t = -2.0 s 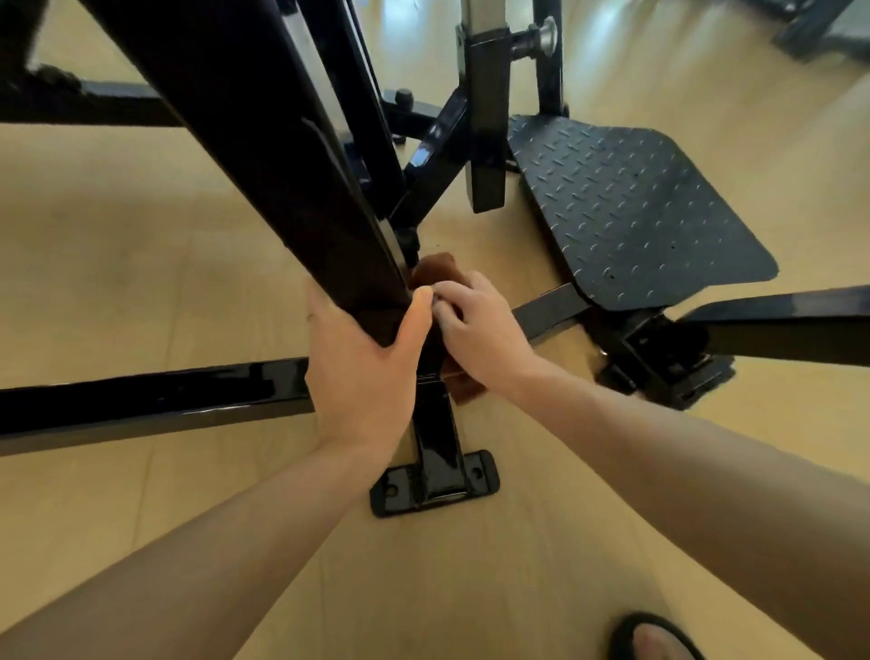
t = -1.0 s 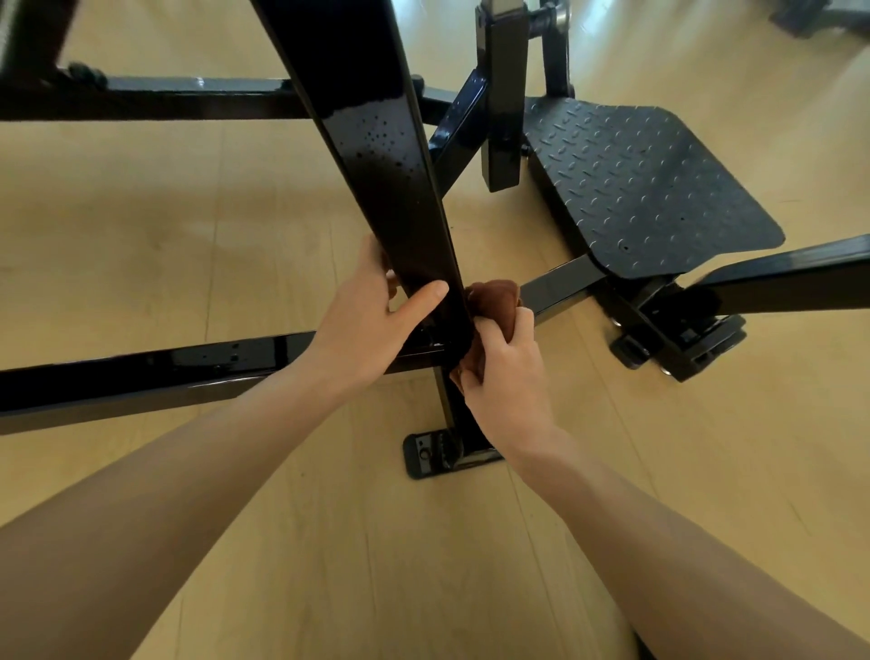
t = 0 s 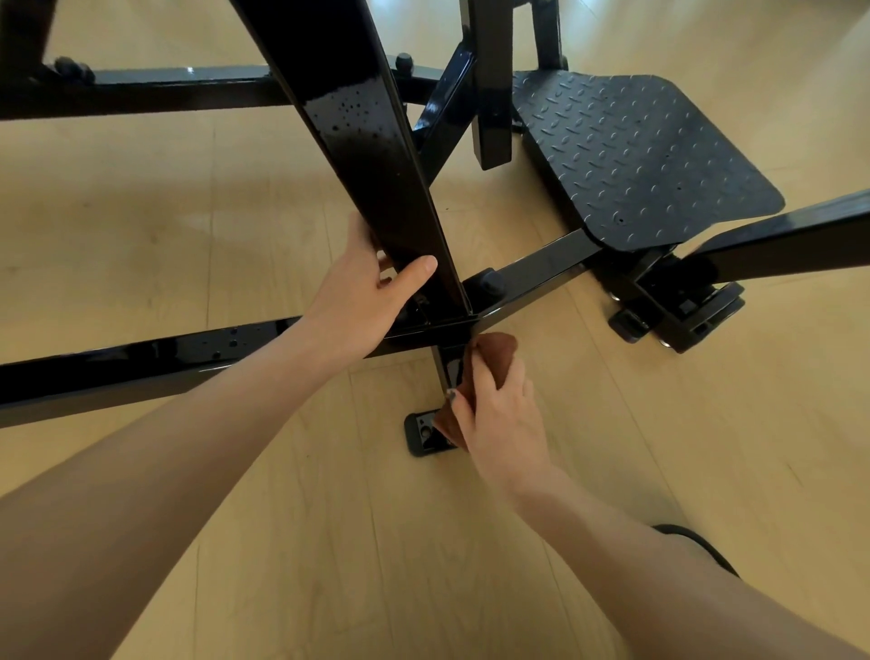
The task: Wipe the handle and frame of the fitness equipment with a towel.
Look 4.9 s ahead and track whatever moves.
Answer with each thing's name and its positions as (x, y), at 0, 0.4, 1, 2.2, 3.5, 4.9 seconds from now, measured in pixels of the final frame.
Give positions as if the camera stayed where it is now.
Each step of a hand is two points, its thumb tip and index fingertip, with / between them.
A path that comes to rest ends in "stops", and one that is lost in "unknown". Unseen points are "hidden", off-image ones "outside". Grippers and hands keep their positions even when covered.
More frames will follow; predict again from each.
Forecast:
brown towel: (483, 374) (456, 397) (452, 402) (465, 303) outside outside
left hand: (424, 262)/(396, 214) (422, 264)/(396, 222) (423, 262)/(399, 216) (394, 145)/(332, 102) unknown
right hand: (455, 391)/(475, 352) (451, 445)/(451, 413) (452, 444)/(445, 416) (459, 270)/(460, 245) outside outside

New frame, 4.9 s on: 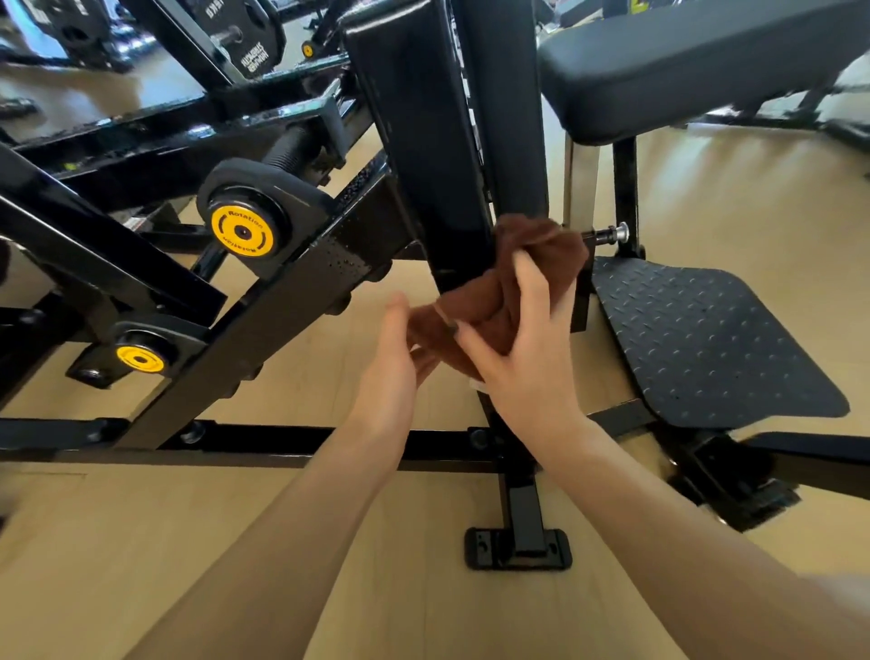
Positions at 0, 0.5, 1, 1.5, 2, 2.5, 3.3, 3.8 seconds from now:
brown towel: (500, 297) (507, 312) (505, 296) (525, 405) (531, 422) (531, 438) (397, 441) (443, 435)
left hand: (398, 293)/(452, 303) (395, 309)/(452, 331) (399, 315)/(454, 330) (462, 345)/(477, 356) (474, 361)/(479, 352) (468, 390)/(468, 369) (384, 449)/(379, 419) (382, 451)/(381, 417)
right hand: (447, 316)/(508, 240) (436, 345)/(501, 283) (436, 327)/(524, 271) (474, 427)/(538, 380) (480, 436)/(539, 398) (491, 451)/(533, 425) (393, 477)/(399, 422) (443, 475)/(451, 413)

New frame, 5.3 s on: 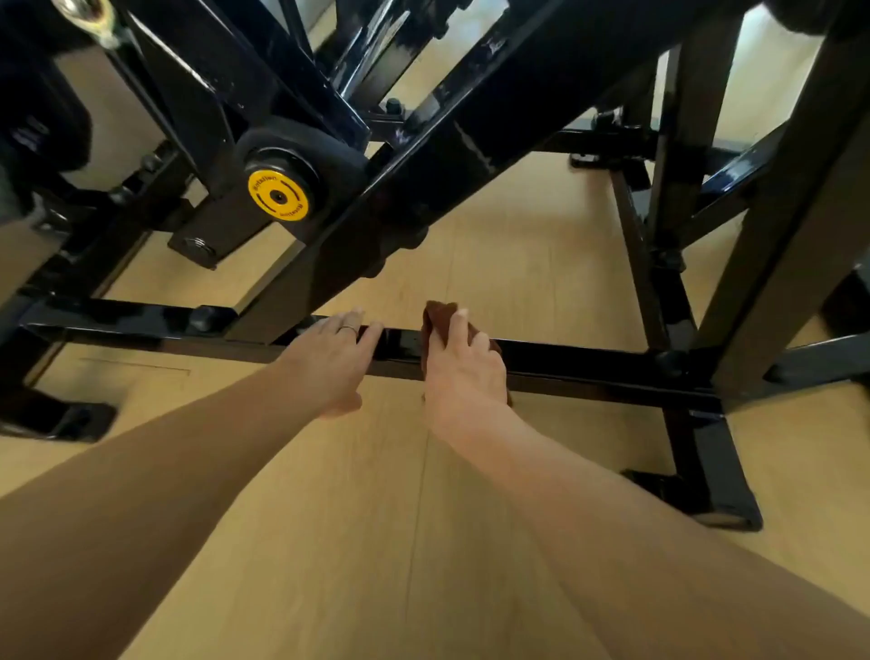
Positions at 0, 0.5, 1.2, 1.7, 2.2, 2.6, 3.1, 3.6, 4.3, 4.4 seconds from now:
brown towel: (439, 333) (515, 346) (361, 329) (414, 343) (371, 330) (376, 338) (381, 328) (453, 341) (415, 337) (485, 344)
left hand: (357, 391)/(380, 312) (342, 377)/(361, 309) (302, 387)/(323, 317) (313, 386)/(328, 312) (327, 394)/(324, 316) (322, 398)/(322, 323) (331, 398)/(342, 326) (337, 401)/(333, 338) (327, 394)/(335, 320) (338, 391)/(345, 317)
right hand: (439, 391)/(441, 318) (501, 392)/(517, 324) (353, 370)/(357, 306) (404, 390)/(416, 324) (362, 385)/(373, 315) (375, 383)/(378, 317) (371, 378)/(381, 316) (439, 386)/(453, 325) (405, 375)/(412, 320) (469, 376)/(487, 325)

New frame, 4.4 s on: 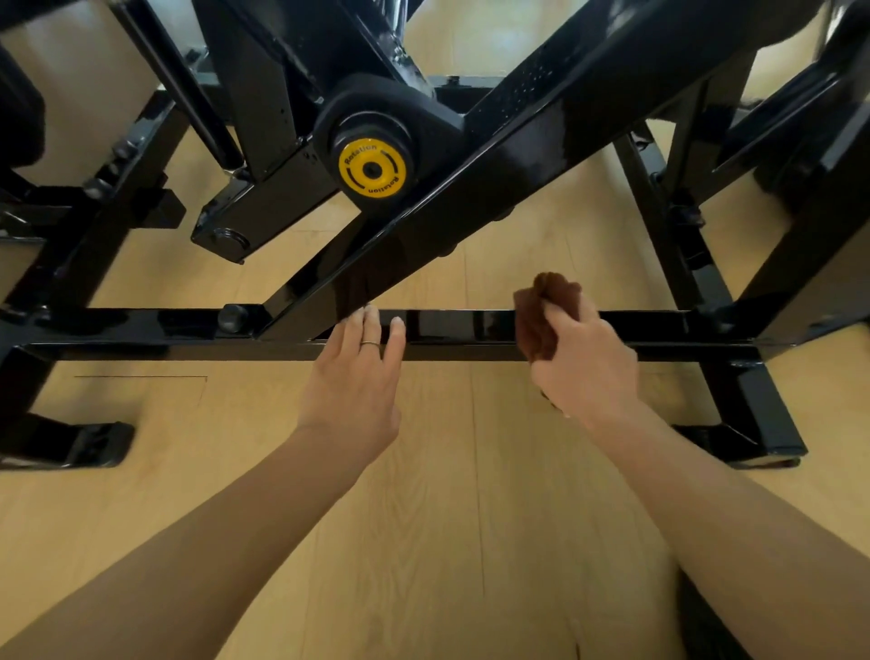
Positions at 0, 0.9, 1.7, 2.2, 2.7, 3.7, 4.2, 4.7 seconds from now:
brown towel: (542, 316) (593, 313) (611, 256) hidden outside outside outside outside
left hand: (399, 381)/(399, 302) (434, 391)/(434, 311) (655, 66)/outside outside outside outside outside outside
right hand: (529, 350)/(541, 297) (561, 363)/(583, 308) (606, 249)/(633, 186) unknown

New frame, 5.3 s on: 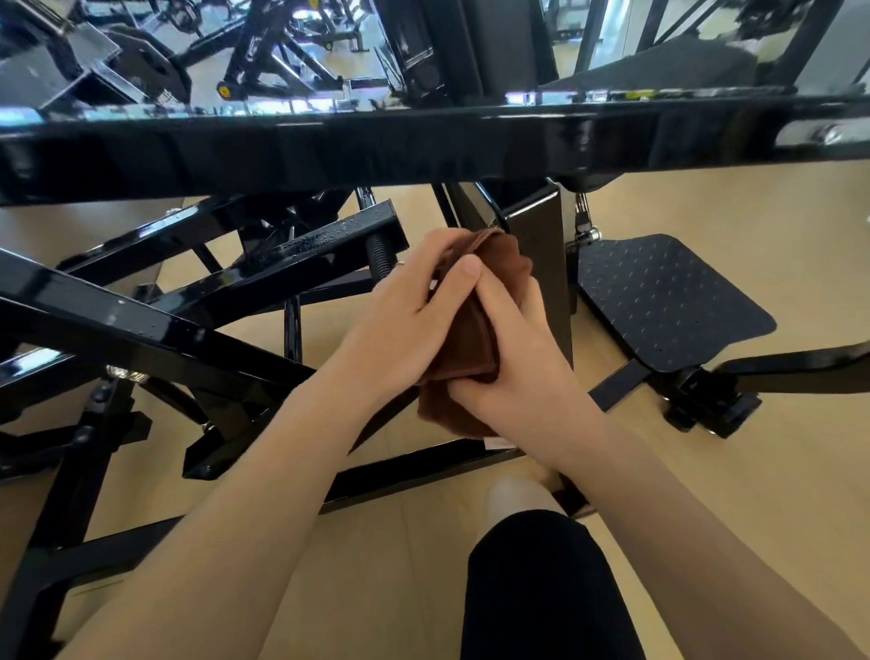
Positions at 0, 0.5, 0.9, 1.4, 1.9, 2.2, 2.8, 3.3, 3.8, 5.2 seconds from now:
brown towel: (470, 331) (475, 301) (482, 298) (510, 308) (502, 312) (469, 322) (410, 304) (442, 299) (409, 278) (371, 408)
left hand: (474, 260)/(487, 243) (439, 260)/(452, 249) (469, 250)/(449, 253) (513, 287)/(478, 238) (496, 309)/(479, 261) (479, 238)/(466, 242) (380, 264)/(370, 245) (413, 243)/(418, 242) (399, 258)/(402, 245) (351, 378)/(348, 355)
right hand: (435, 364)/(455, 259) (479, 316)/(488, 288) (469, 348)/(491, 266) (576, 212)/(551, 197) (552, 233)/(559, 190) (546, 233)/(560, 192) (552, 228)/(554, 197) (547, 232)/(556, 196) (429, 269)/(417, 263) (406, 297)/(415, 289)

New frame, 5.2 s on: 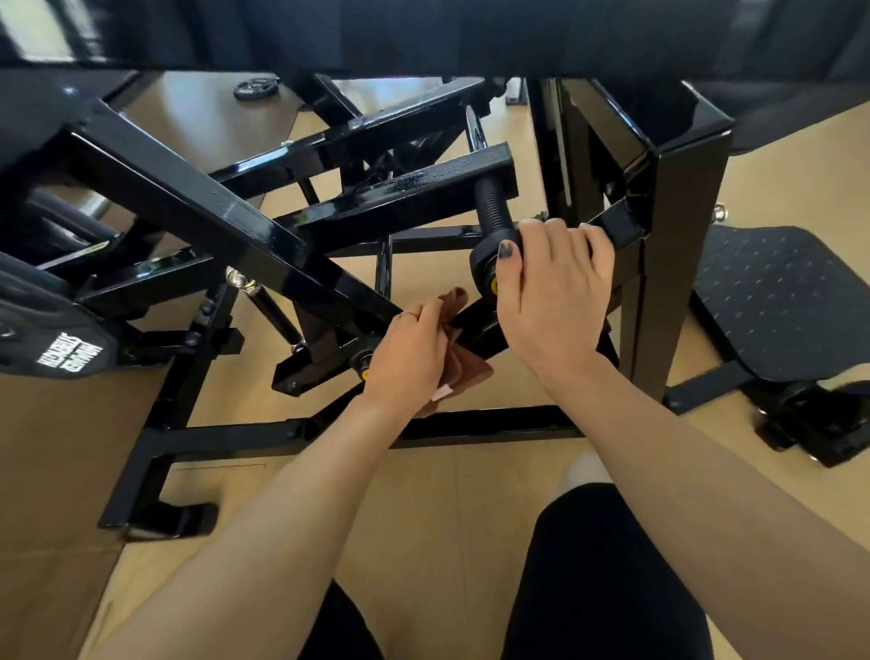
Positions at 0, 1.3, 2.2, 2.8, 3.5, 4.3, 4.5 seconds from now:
brown towel: (454, 354) (460, 359) (373, 363) (380, 412) (347, 423) (324, 437) (319, 437)
left hand: (439, 320)/(438, 298) (451, 325)/(445, 303) (347, 337)/(341, 322) (364, 375)/(358, 357) (332, 392)/(334, 377) (316, 432)/(315, 402) (315, 415)/(311, 398)
right hand: (520, 239)/(525, 236) (470, 239)/(473, 247) (413, 281)/(438, 275) (364, 343)/(399, 323) (355, 361)/(373, 328) (312, 410)/(305, 390) (313, 425)/(336, 409)

